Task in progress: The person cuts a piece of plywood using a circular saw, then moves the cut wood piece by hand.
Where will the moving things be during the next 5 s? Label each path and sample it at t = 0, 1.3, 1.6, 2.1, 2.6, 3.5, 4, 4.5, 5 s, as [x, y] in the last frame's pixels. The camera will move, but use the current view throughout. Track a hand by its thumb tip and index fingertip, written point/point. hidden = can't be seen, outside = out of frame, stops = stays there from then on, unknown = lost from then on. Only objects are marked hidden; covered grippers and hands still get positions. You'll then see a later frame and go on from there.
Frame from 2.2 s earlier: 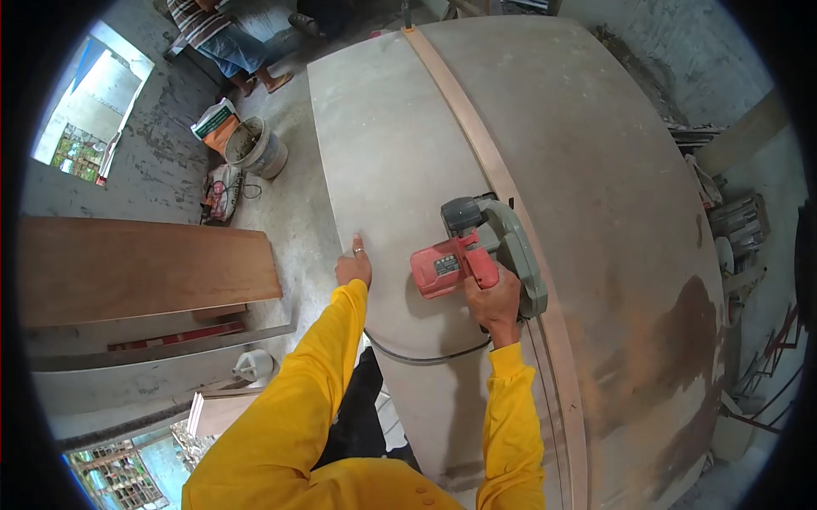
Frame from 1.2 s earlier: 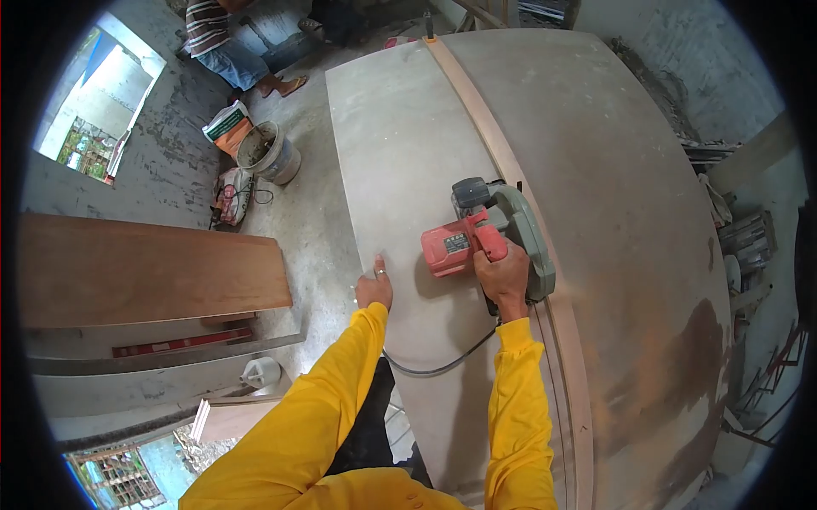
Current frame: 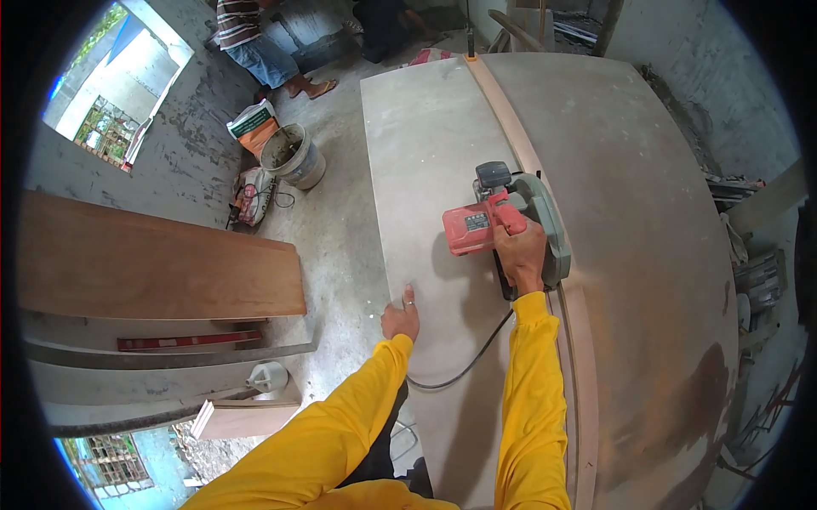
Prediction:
red and grey circular saw: [508, 221] [490, 175] [486, 170] [481, 162] [476, 158] [469, 142] [466, 131] [460, 124] [455, 117]
long plywood strip: [460, 357] [447, 347] [446, 348] [448, 348] [434, 340] [423, 339] [427, 342] [424, 348] [424, 348]
left hand: [410, 287]/[393, 307] [408, 296]/[395, 312] [407, 300]/[397, 316] [408, 306]/[400, 318] [377, 200]/[372, 228] [380, 201]/[379, 228] [379, 205]/[376, 232] [378, 212]/[373, 238] [374, 218]/[375, 244]
right hand: [500, 223]/[505, 225] [479, 170]/[485, 176] [476, 163]/[482, 169] [471, 156]/[479, 161] [470, 152]/[477, 156] [463, 140]/[469, 146] [458, 129]/[465, 134] [449, 120]/[458, 127] [447, 119]/[454, 123]

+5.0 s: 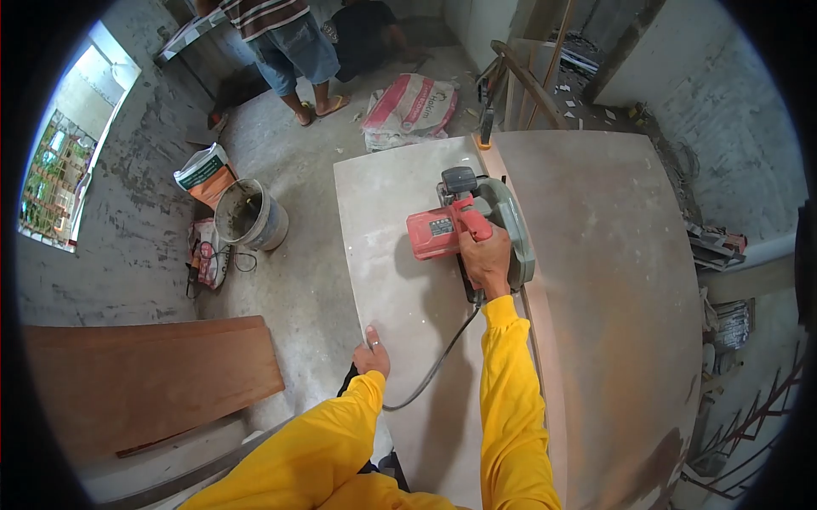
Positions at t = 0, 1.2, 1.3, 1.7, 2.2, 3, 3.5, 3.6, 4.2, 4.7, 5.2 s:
red and grey circular saw: [472, 224] [464, 196] [465, 195] [463, 190] [460, 181] [456, 167] [455, 161] [454, 161] [452, 153] stops
long plywood strip: [444, 459] [437, 454] [437, 453] [437, 448] [436, 446] [443, 440] [450, 440] [450, 440] [453, 437] stops
left hand: [371, 326]/[371, 347] [368, 329]/[365, 348] [365, 320]/[356, 336] [358, 274]/[358, 301] [361, 274]/[361, 297] [363, 275]/[361, 297] [367, 274]/[360, 296] stops
right hand: [465, 230]/[470, 230] [459, 199]/[463, 201] [457, 198]/[462, 200] [455, 192]/[462, 196] [453, 182]/[459, 184] [450, 166]/[456, 171] [449, 161]/[455, 167] [450, 161]/[455, 167] [449, 152]/[454, 157] [449, 149]/[454, 153] [447, 145]/[452, 151]

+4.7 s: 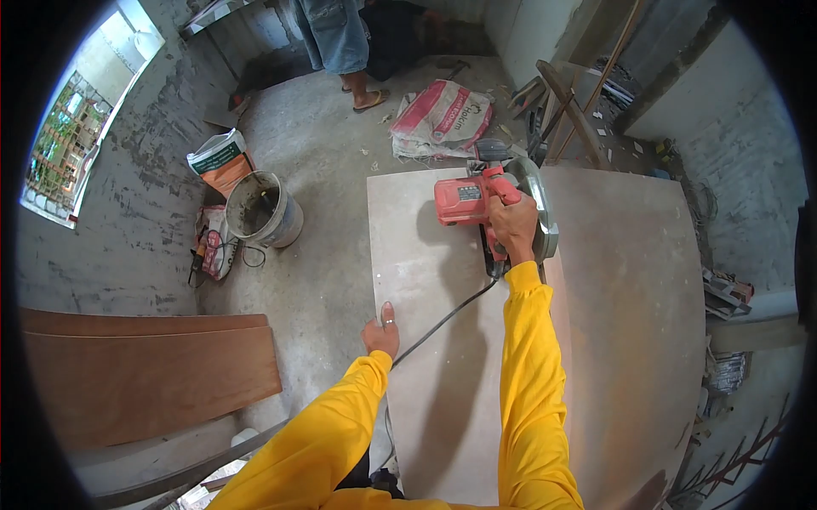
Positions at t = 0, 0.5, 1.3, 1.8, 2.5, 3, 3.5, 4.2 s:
red and grey circular saw: [498, 196] [497, 192] [496, 186] [495, 180] [492, 173] [490, 166] [489, 156] [484, 151]
long plywood strip: [453, 476] [453, 474] [455, 470] [456, 467] [458, 464] [460, 459] stops
left hand: [388, 306]/[376, 322] [388, 304]/[378, 319] [388, 301]/[384, 319] [389, 300]/[385, 317] [391, 297]/[386, 315] [391, 295]/[386, 313] [392, 294]/[387, 314] [415, 312]/[398, 316]
right hand: [496, 195]/[499, 198] [494, 190]/[498, 194] [492, 184]/[497, 187] [490, 176]/[496, 182] [492, 169]/[496, 173] [489, 162]/[493, 166] [488, 153]/[493, 156] [486, 151]/[490, 150]

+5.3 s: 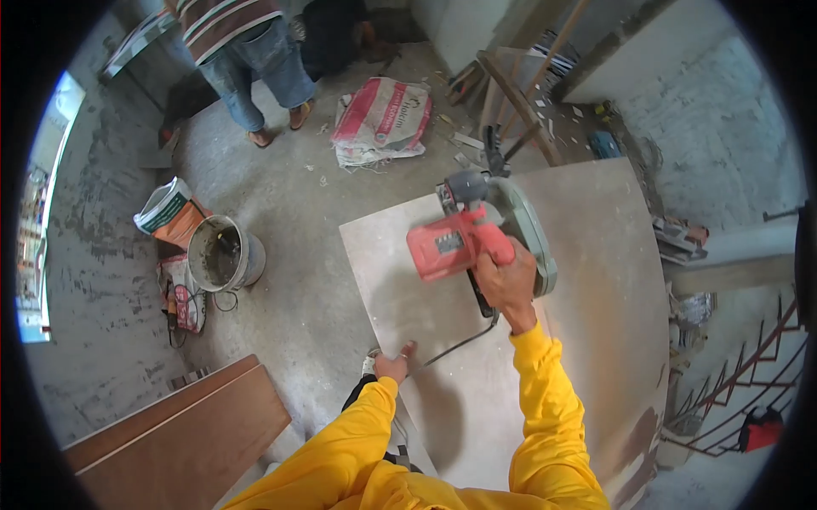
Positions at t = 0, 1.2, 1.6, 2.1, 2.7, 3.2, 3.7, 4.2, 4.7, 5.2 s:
red and grey circular saw: [485, 240] outside [419, 471] hidden hidden [440, 476] stops
long plywood strip: [470, 459] [466, 420] [493, 407] [489, 406] [491, 425] [511, 467] [508, 475] [521, 480] [559, 486] [563, 502]
left hand: [413, 345]/[395, 350] [387, 274]/[381, 279] [383, 247]/[378, 255] [408, 253]/[397, 261] [393, 288]/[394, 294] [449, 300]/[448, 311] [430, 263]/[425, 271] [429, 268]/[415, 264] [529, 213]/[514, 228] [563, 312]/[537, 312]
right hand: [484, 252]/[489, 244] outside [413, 460]/[416, 458] [424, 444]/[426, 441] [420, 443]/[423, 441] [455, 489]/[458, 470] [468, 483]/[457, 471] [500, 497]/[494, 488] [577, 491]/[565, 484] [577, 490]/[563, 487]

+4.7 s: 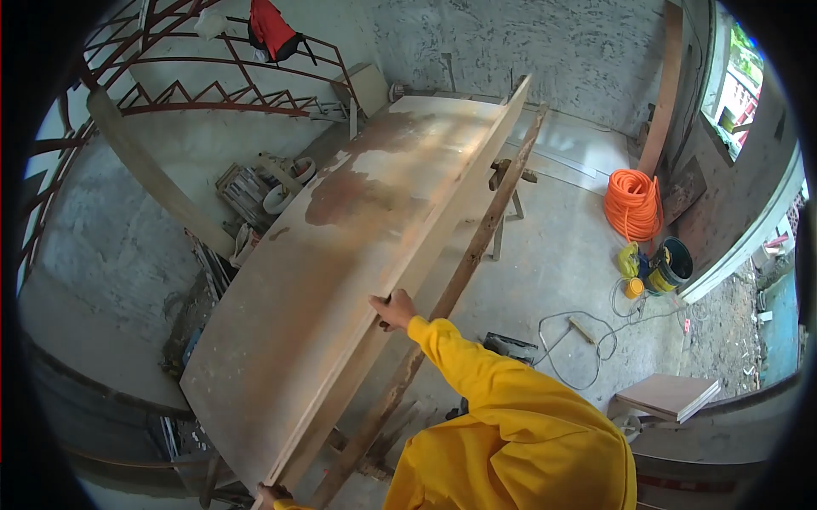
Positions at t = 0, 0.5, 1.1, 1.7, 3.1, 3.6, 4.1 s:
long plywood strip: [406, 280] [403, 281] [383, 304] [390, 315] hidden [435, 300] [448, 278]
left hand: [252, 481]/[265, 482] [258, 473]/[278, 469] [295, 418]/[314, 414] [318, 437]/[325, 431] unknown
right hand: [371, 299]/[381, 308] [371, 298]/[385, 307] [376, 297]/[393, 309] [396, 312]/[409, 318] unknown

